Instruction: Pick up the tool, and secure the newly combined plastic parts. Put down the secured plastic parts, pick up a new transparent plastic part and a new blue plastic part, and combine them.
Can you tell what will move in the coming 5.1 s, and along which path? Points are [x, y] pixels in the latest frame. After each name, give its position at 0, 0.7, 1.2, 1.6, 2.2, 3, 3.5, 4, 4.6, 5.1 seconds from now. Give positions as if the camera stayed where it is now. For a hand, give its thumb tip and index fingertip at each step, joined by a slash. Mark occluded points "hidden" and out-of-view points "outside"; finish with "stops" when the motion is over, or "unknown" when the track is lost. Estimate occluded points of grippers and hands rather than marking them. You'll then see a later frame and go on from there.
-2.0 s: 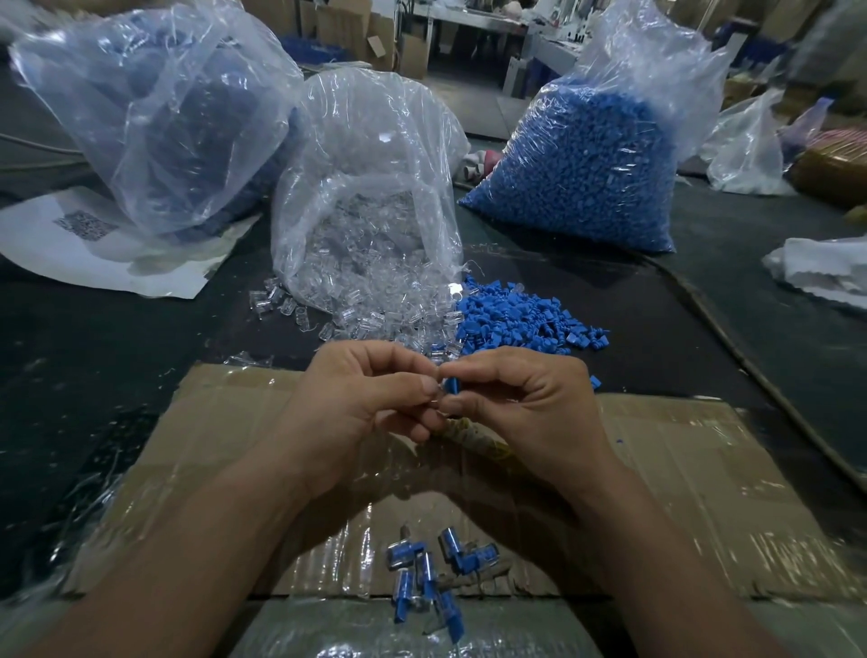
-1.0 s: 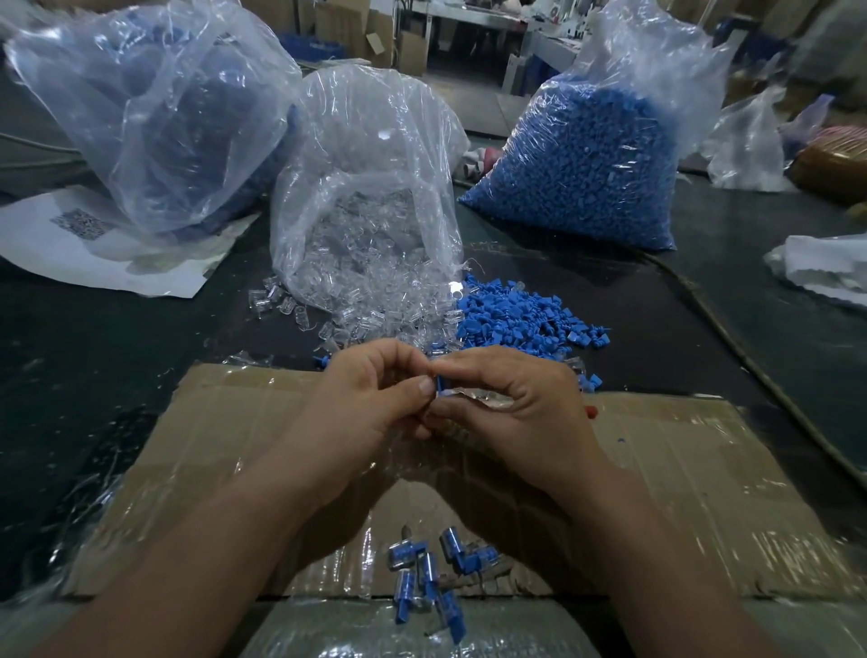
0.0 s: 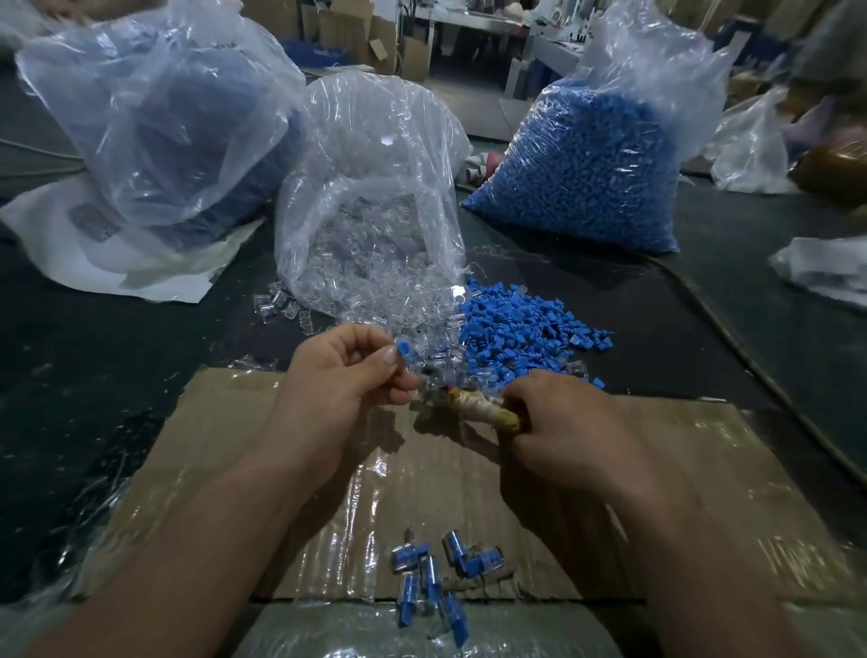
pliers with yellow-wrapped handle: [485, 406] [476, 382] [478, 385] [475, 385] [488, 434] [495, 449] stops
blue and clear plastic assembly: [404, 350] [399, 341] [401, 342] [396, 343] [439, 447] [430, 541] stops
small clear plastic sleeve: hidden hidden hidden hidden hidden hidden [371, 365] [386, 357] [424, 373] [429, 369]
small blue plastic insert: hidden hidden hidden hidden hidden hidden hidden hidden [523, 362] [486, 352]
left hand: [395, 355]/[400, 351] [391, 346]/[395, 345] [395, 349]/[403, 350] [389, 347]/[398, 347] [425, 438]/[438, 434] [365, 358]/[360, 327] [379, 359]/[370, 357] [383, 356]/[392, 354] [420, 375]/[433, 375] [421, 377]/[439, 369]
right hand: [499, 424]/[494, 412] [464, 413]/[471, 384] [466, 417]/[473, 402] [467, 416]/[476, 404] [473, 481]/[473, 419] [509, 377]/[515, 373] [558, 333]/[565, 351] [530, 353]/[528, 349] [515, 351]/[518, 350] [479, 363]/[478, 339]

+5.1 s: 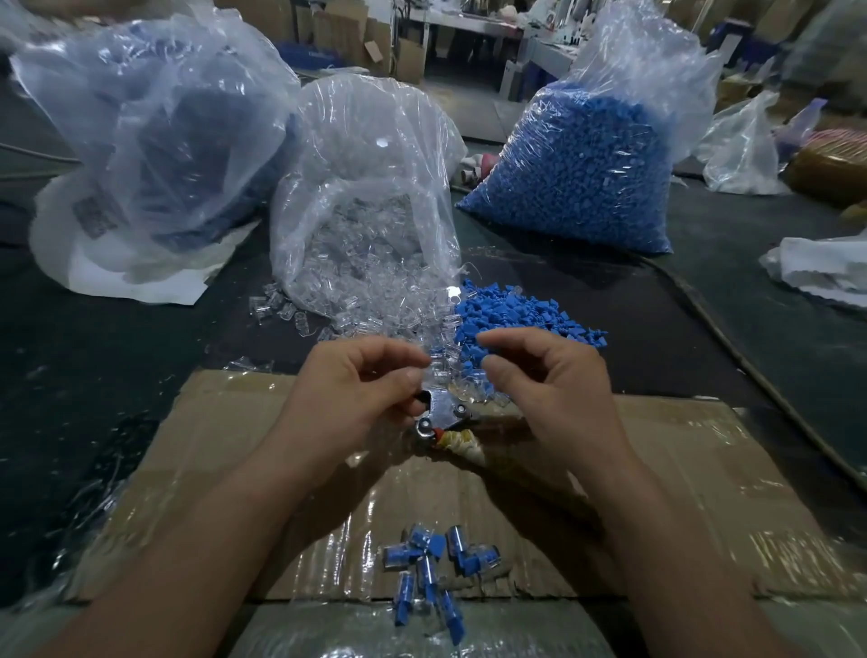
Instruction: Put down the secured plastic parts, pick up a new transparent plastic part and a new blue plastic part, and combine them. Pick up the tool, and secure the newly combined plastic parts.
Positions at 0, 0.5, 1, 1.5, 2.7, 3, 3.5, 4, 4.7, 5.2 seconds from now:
pliers with yellow-wrapped handle: [485, 448] [485, 448] [485, 448] [485, 448] [485, 448] [485, 448] [486, 433] [502, 380] [482, 383] [478, 386]
small clear plastic sleeve: [425, 369] [429, 381] [429, 384] [434, 388] [431, 390] [411, 368] [409, 365] [400, 355] stops
small blue plastic insert: [482, 351] [437, 378] [439, 381] [439, 388] [436, 388] [415, 364] [413, 361] [403, 351] stops
left hand: [418, 377]/[435, 368] [432, 393]/[444, 372] [441, 396]/[452, 378] [438, 398]/[446, 379] [429, 400]/[433, 393] [408, 379]/[410, 367] [407, 379]/[409, 365] [399, 362]/[398, 351] [401, 353]/[404, 346] [399, 353]/[405, 347]
right hand: [475, 362]/[474, 339] [435, 388]/[429, 374] [426, 392]/[423, 370] [422, 404]/[427, 380] [435, 405]/[438, 372] [491, 435]/[494, 384] [486, 467]/[478, 412] [508, 405]/[505, 389] [472, 411]/[479, 384] [469, 416]/[464, 395]

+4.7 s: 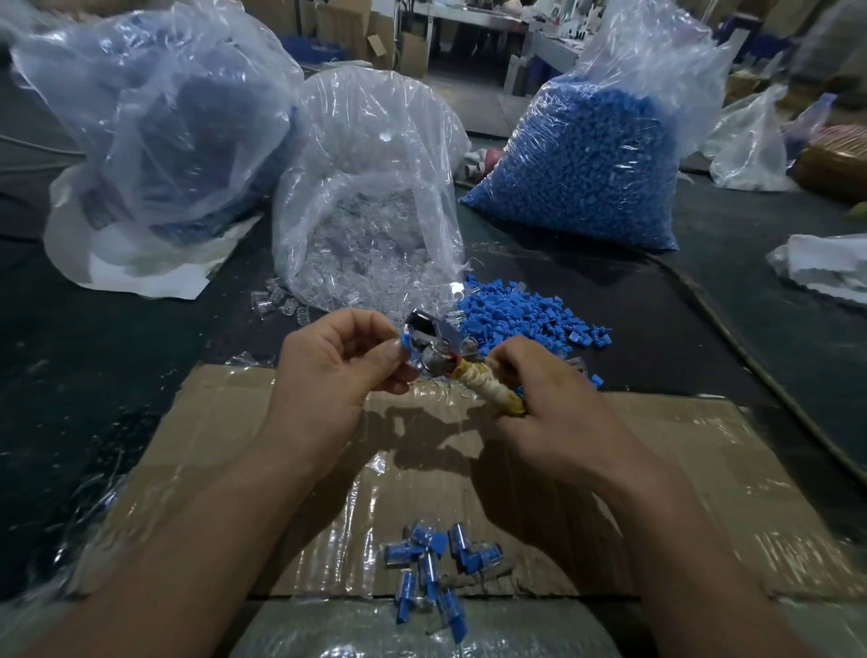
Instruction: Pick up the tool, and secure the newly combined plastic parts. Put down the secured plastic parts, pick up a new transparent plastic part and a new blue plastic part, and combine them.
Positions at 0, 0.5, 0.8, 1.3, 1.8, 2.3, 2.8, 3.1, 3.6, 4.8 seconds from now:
pliers with yellow-wrapped handle: [485, 380] [481, 383] [479, 381] [491, 389] [487, 429] [489, 439] [493, 446] stops
small clear plastic sleeve: [405, 345] [404, 345] [400, 343] [384, 330] [456, 520] [444, 550] stops
small blue plastic insert: [406, 341] [404, 341] [402, 341] [387, 327] [466, 520] [459, 563] stops
small clear plastic sleeve: hidden hidden hidden hidden hidden hidden hidden [376, 362] [386, 344] [398, 347]
left hand: [403, 349]/[406, 342] [401, 350]/[407, 344] [399, 345]/[405, 341] [383, 335]/[388, 327] [465, 504]/[477, 493] [437, 432]/[438, 434] [382, 367]/[392, 337] [374, 358]/[376, 350] [381, 342]/[389, 336] [396, 358]/[394, 343]
right hand: [475, 408]/[481, 381] [472, 413]/[467, 392] [478, 409]/[476, 394] [471, 420]/[467, 384] [467, 478]/[467, 417] [461, 494]/[459, 397] [511, 362]/[523, 371] [547, 340]/[553, 357] [568, 355]/[562, 350] [557, 347]/[543, 347]

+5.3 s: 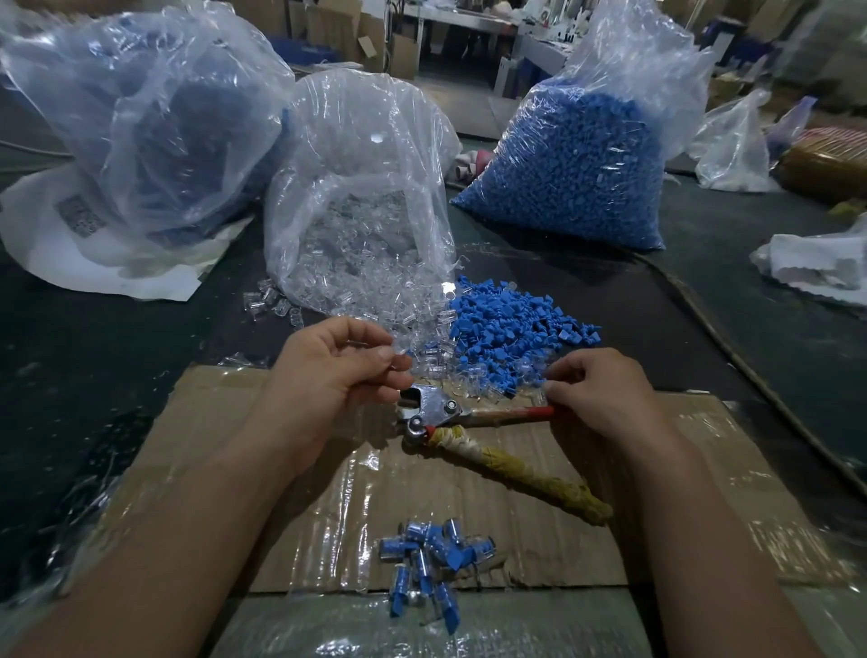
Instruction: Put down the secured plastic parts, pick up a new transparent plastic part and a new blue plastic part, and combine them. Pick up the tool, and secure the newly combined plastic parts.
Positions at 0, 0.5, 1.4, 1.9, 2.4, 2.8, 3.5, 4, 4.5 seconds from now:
pliers with yellow-wrapped handle: [486, 441] [486, 441] [486, 441] [486, 441] [486, 441] [486, 441] [480, 425] [495, 363] [476, 376]
small clear plastic sleeve: [396, 347] [407, 360] [423, 372] [429, 380] [432, 383] [419, 367] [396, 352] [393, 346] [399, 340]
small blue plastic insert: [547, 384] [549, 346] [433, 366] [435, 380] [437, 385] [423, 365] [400, 349] [396, 342] [399, 336]
left hand: [390, 359]/[390, 346] [406, 371]/[400, 354] [431, 383]/[439, 365] [430, 394]/[439, 376] [433, 395]/[441, 379] [420, 375]/[424, 366] [395, 360]/[397, 347] [394, 350]/[392, 338] [394, 346]/[398, 335]
right hand: [538, 375]/[536, 372] [541, 338]/[546, 336] [425, 376]/[426, 354] [424, 393]/[421, 357] [432, 392]/[425, 357] [459, 394]/[462, 363] [477, 444]/[475, 415] [495, 389]/[496, 369] [466, 405]/[474, 377]

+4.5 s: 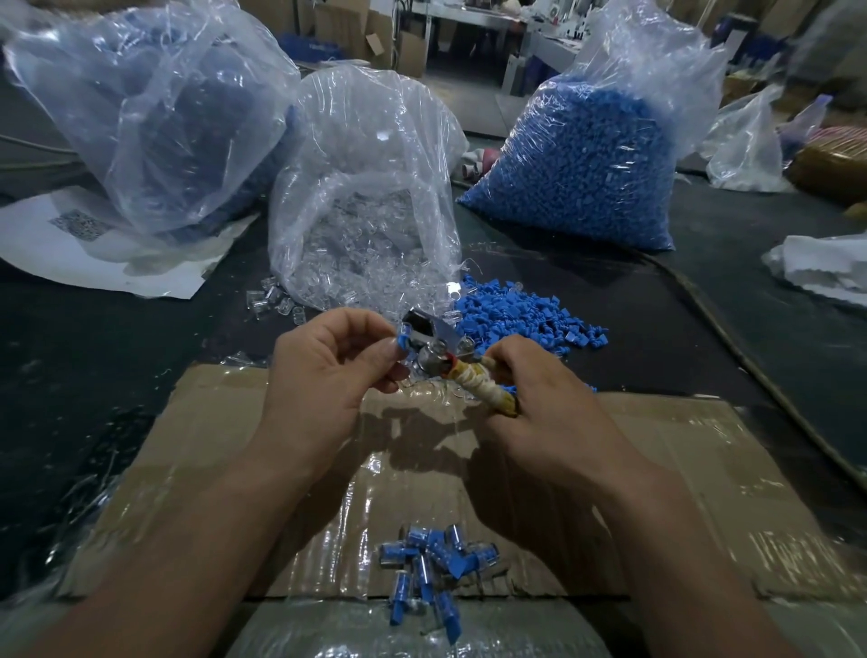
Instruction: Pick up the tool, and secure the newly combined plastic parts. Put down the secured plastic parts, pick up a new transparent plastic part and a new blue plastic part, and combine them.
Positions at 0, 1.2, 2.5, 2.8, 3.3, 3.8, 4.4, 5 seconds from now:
pliers with yellow-wrapped handle: [480, 379] [486, 410] [489, 434] stops
small clear plastic sleeve: [402, 341] [423, 376] [461, 490] stops
small blue plastic insert: [402, 336] [429, 372] [461, 476] stops
small clear plastic sleeve: hidden hidden hidden [350, 329] [370, 329] [386, 329] [417, 366] [429, 376]
small blue plastic insert: hidden hidden hidden hidden hidden [561, 368] [494, 344] [442, 379]
left hand: [397, 348]/[401, 337] [423, 385]/[419, 366] [356, 359]/[355, 351] [350, 327]/[350, 325] [364, 333]/[363, 325] [382, 343]/[386, 322] [415, 383]/[415, 364] [430, 395]/[438, 361]
right hand: [470, 408]/[478, 380] [487, 442]/[482, 409] [493, 370]/[502, 350] [553, 334]/[558, 345] [555, 364]/[562, 368] [556, 366]/[564, 363] [475, 353]/[483, 340] [422, 394]/[427, 368]

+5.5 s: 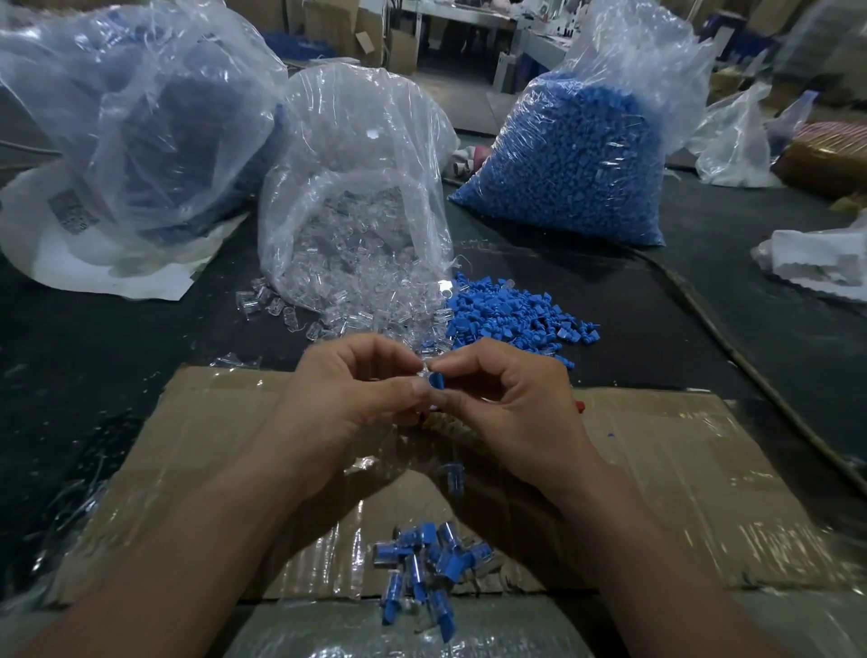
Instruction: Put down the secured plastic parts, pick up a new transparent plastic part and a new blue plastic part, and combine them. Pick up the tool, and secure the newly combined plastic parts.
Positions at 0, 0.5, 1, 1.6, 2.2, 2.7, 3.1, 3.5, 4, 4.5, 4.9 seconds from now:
pliers with yellow-wrapped handle: [458, 429] [458, 429] [458, 429] [458, 429] [478, 427] [474, 400] [480, 363] [469, 376] [465, 376] [472, 405] [469, 424]
small clear plastic sleeve: [425, 377] [424, 382] [424, 385] [424, 390] [398, 362] [390, 355] [382, 341] [388, 338] [384, 340] [399, 353] [446, 531]
small blue plastic insert: [436, 381] [431, 385] [431, 386] [429, 391] [403, 358] [394, 351] [385, 335] [388, 334] [384, 337] [402, 357] [436, 539]
left hand: [431, 402]/[430, 373] [430, 398]/[430, 389] [427, 401]/[428, 390] [425, 399]/[434, 384] [397, 375]/[396, 363] [389, 365]/[391, 354] [381, 350]/[381, 336] [388, 352]/[387, 339] [387, 345]/[389, 340] [387, 362]/[398, 355] [435, 519]/[445, 515]
right hand: [423, 398]/[419, 373] [421, 402]/[415, 363] [427, 393]/[417, 352] [429, 398]/[418, 363] [480, 487]/[477, 390] [486, 411]/[484, 397] [460, 384]/[481, 359] [449, 403]/[463, 376] [442, 401]/[453, 384] [457, 438]/[459, 400] [447, 474]/[452, 401]

